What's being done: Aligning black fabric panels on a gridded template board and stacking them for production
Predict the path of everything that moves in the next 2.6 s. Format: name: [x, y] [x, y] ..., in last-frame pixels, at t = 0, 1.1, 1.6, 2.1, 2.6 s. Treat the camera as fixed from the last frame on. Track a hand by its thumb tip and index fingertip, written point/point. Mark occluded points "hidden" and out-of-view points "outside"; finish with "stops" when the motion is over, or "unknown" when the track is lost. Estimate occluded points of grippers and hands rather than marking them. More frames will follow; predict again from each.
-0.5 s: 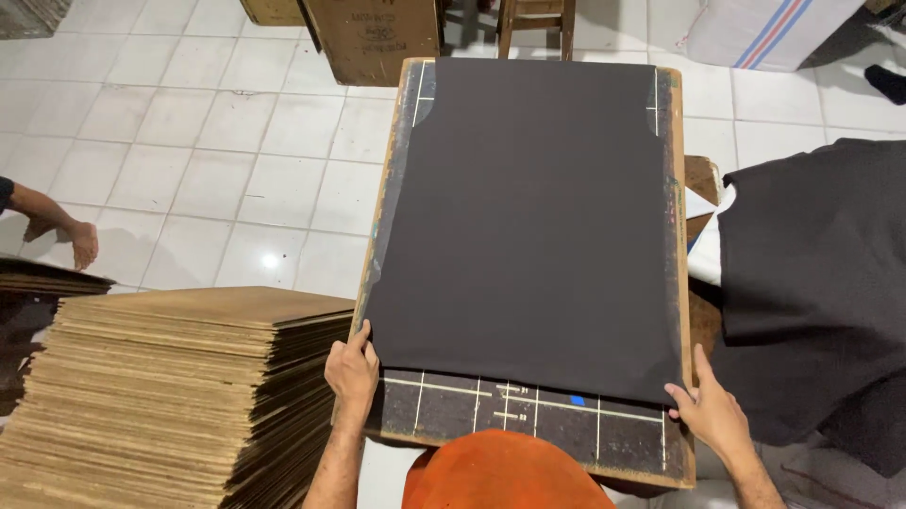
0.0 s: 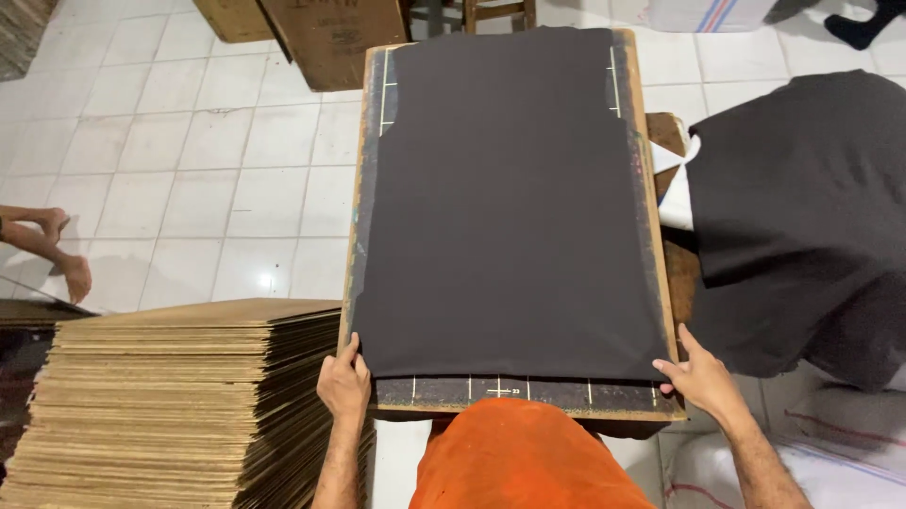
black fabric panel: [507, 195] [506, 239] [504, 250] stops
left hand: [355, 356]/[355, 337] [347, 410]/[326, 394] [346, 421]/[327, 409] [350, 425]/[331, 411] [365, 376]/[344, 361]
right hand: [658, 362]/[684, 325] [664, 438]/[674, 383] [664, 445]/[690, 397] [660, 448]/[679, 426] [698, 372]/[727, 346]

